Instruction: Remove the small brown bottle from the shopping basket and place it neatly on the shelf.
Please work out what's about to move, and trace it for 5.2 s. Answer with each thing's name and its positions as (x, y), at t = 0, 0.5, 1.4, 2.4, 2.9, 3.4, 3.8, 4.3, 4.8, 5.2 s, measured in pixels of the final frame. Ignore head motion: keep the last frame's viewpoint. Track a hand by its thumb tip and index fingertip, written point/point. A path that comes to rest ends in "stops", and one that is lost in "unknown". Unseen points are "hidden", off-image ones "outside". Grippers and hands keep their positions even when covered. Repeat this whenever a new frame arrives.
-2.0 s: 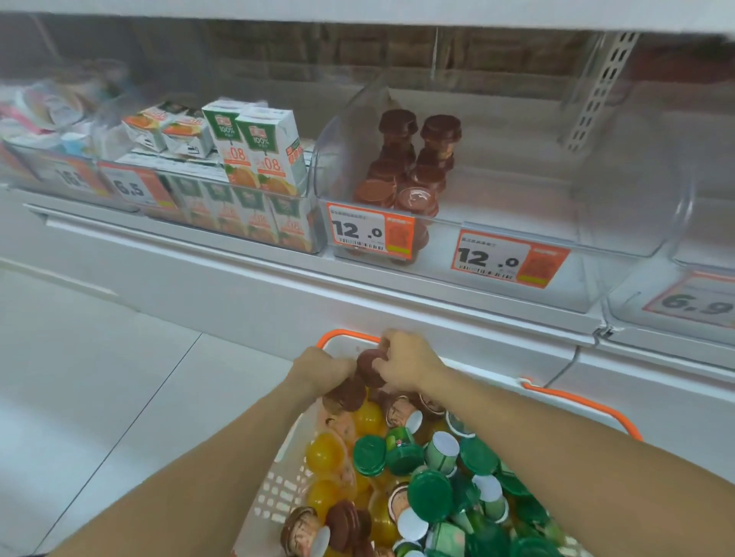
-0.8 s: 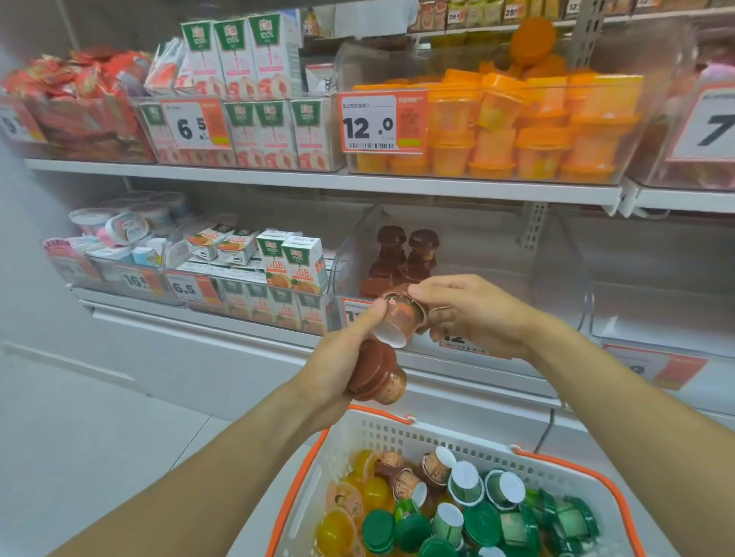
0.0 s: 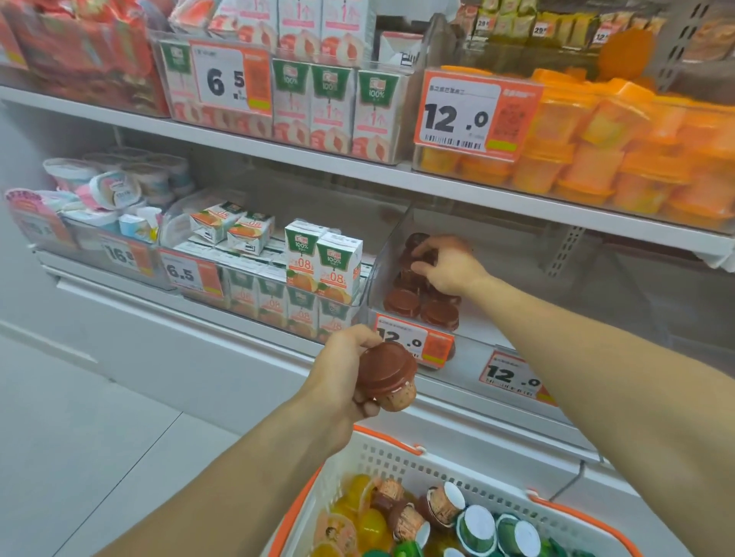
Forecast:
small brown lidded cup: (387, 374) (413, 356) (457, 322) (452, 276) stops
small brown lidded cup: outside outside outside outside outside outside outside (376, 547) (418, 475) (401, 393)
small brown lidded cup: outside outside outside outside outside outside outside (443, 490) (483, 414) (456, 301)
left hand: (380, 345)/(392, 357) (404, 340)/(403, 357) (451, 324)/(449, 323) (434, 372)/(442, 381) unknown
right hand: (412, 263)/(414, 255) (418, 318)/(410, 306) (477, 307)/(459, 311) (465, 249)/(462, 257) outside outside outside (453, 464)/(433, 477) (508, 387)/(470, 404) (466, 270)/(465, 285)

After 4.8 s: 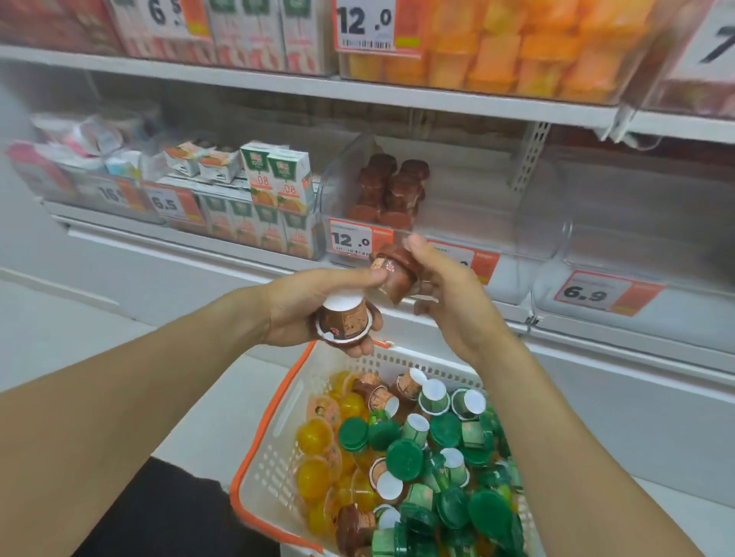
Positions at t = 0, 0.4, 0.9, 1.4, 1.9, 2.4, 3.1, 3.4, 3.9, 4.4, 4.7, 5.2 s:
small brown lidded cup: (345, 318) (338, 268) (348, 269) (356, 236) (391, 236) (397, 205) stops
small brown lidded cup: (395, 272) (380, 191) (358, 204) (361, 197) stops
small brown lidded cup: (382, 401) (382, 401) (382, 401) (382, 401) (382, 401) (382, 401) (382, 401) (382, 401) (375, 393) (366, 385) (361, 380) (381, 255)
small brown lidded cup: (355, 528) (355, 528) (355, 528) (355, 528) (355, 528) (355, 528) (355, 528) (355, 528) (355, 528) (340, 508) (313, 403) (344, 309)
left hand: (391, 281)/(387, 307) (348, 227)/(365, 259) (352, 250)/(358, 258) (370, 246)/(342, 219) (389, 251)/(388, 203) (375, 255)/(370, 232) (357, 289)/(353, 292) (350, 406)/(343, 387) unknown
right hand: (405, 243)/(389, 269) (382, 160)/(387, 176) (344, 185)/(362, 182) (350, 172)/(355, 183) (400, 217)/(395, 218) (384, 193)/(398, 186) (399, 195)/(394, 197) (380, 379)/(379, 378) (373, 391)/(363, 376) (371, 401)/(371, 373) (350, 368)/(364, 359) (400, 252)/(373, 247)

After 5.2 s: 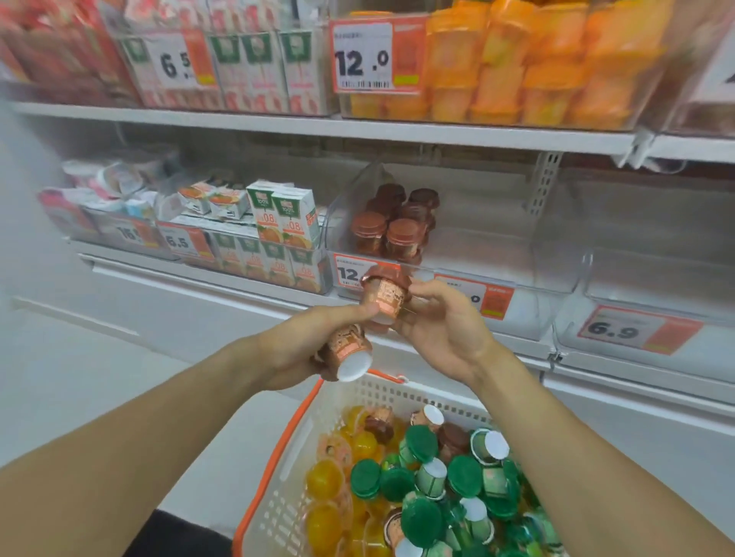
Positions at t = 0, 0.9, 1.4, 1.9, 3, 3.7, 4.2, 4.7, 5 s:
small brown lidded cup: (386, 293) (383, 229) (355, 234) (355, 236) (355, 242) stops
small brown lidded cup: (347, 353) (353, 296) (341, 301) (344, 297) (396, 250) (399, 249) (388, 246) (389, 249) (394, 250)
left hand: (378, 308)/(384, 329) (374, 296)/(361, 298) (357, 300)/(347, 302) (359, 297)/(349, 299) (404, 280)/(382, 251) (371, 302)/(358, 242) (372, 299)/(360, 246) (370, 300)/(361, 253) (393, 369)/(385, 369)
right hand: (405, 291)/(378, 284) (384, 208)/(394, 212) (337, 235)/(354, 229) (351, 235)/(354, 237) (410, 231)/(394, 234) (387, 247)/(394, 244) (389, 244)/(389, 244) (397, 243)/(391, 235) (422, 291)/(418, 289)

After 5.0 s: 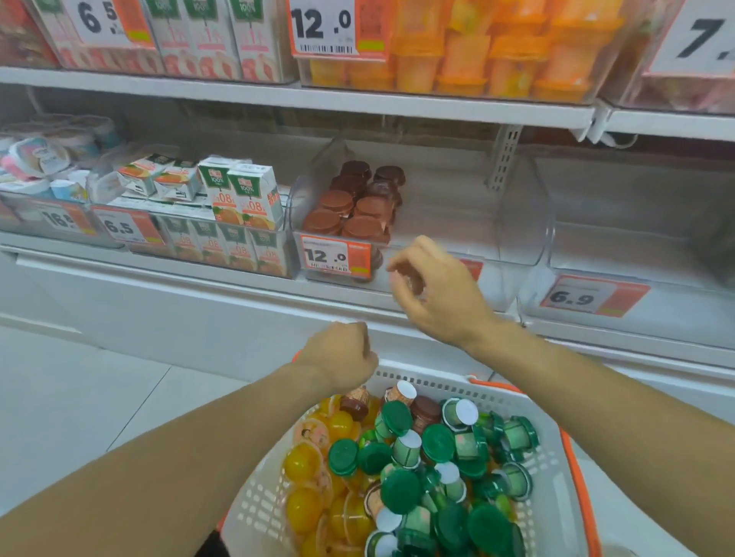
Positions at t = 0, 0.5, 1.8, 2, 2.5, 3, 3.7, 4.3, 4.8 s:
small brown lidded cup: (426, 411) (426, 411) (398, 334) (404, 290) (398, 234) (350, 168) (346, 162) stops
small brown lidded cup: (355, 402) hidden (357, 385) (355, 345) (359, 299) (369, 268) (330, 249) (351, 205) (336, 189)
left hand: (367, 351)/(360, 351) (352, 421)/(363, 384) (386, 332)/(396, 375) (401, 277)/(427, 317) (380, 224)/(411, 261) (358, 230)/(378, 245) (316, 223)/(329, 234) (333, 238)/(347, 249) (354, 256)/(364, 267)
right hand: (395, 271)/(391, 269) (440, 410)/(442, 409) (422, 345)/(410, 320) (430, 311)/(419, 279) (420, 222)/(411, 217) (346, 166)/(359, 156) (348, 176)/(337, 174) (352, 184)/(352, 186) (334, 172)/(328, 171)

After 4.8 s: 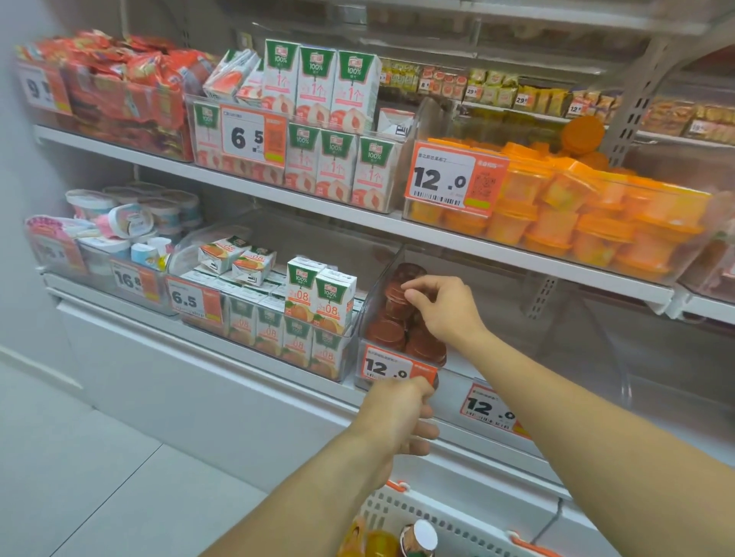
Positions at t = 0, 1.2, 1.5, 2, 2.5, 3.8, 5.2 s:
small brown lidded cup: (418, 539) (419, 537) (417, 532) (474, 521) (453, 509) (471, 426) (436, 308)
small brown lidded cup: hidden hidden hidden (408, 552) (387, 525) (439, 490) (418, 385)
left hand: (431, 383)/(434, 394) outside outside (420, 550)/(399, 546) (392, 510)/(388, 517) (482, 436)/(457, 471) (410, 359)/(411, 376)
right hand: (408, 289)/(401, 287) (426, 532)/(445, 532) (417, 520)/(436, 519) (503, 515)/(488, 516) (481, 515)/(457, 516) (493, 440)/(473, 424) (453, 303)/(450, 299)

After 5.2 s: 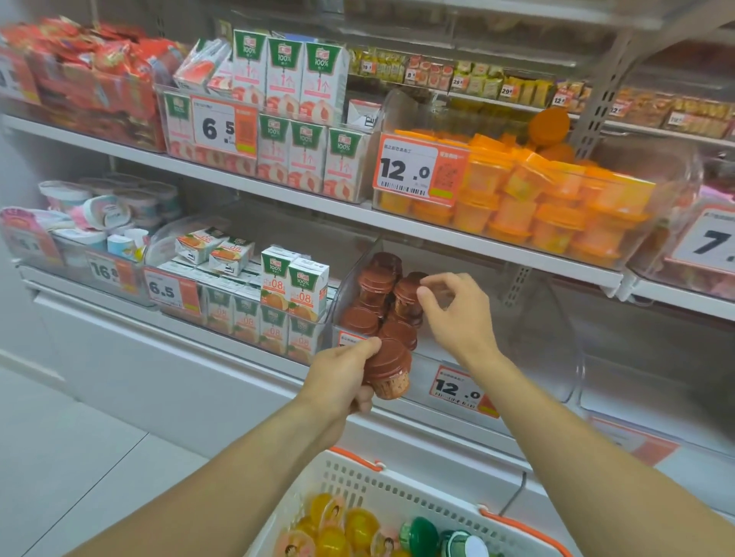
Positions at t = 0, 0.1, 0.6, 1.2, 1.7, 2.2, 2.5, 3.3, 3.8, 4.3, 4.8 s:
small brown lidded cup: (387, 368) (385, 368) (395, 330) (364, 309) (361, 304) stops
small brown lidded cup: outside outside outside outside outside outside outside outside (389, 489) (434, 417) (414, 366)
left hand: (378, 342)/(379, 359) (377, 341)/(373, 356) (381, 328)/(399, 346) (383, 347)/(350, 308) (344, 352)/(334, 342) (359, 450)/(341, 461) outside outside (396, 526)/(403, 474) (440, 440)/(432, 409) (418, 389)/(413, 342)
right hand: (421, 289)/(419, 286) (405, 310)/(400, 308) (414, 323)/(393, 312) (374, 298)/(374, 287) (356, 300)/(356, 285) (399, 398)/(390, 391) outside outside (403, 479)/(393, 479) (454, 417)/(433, 392) (434, 352)/(424, 351)

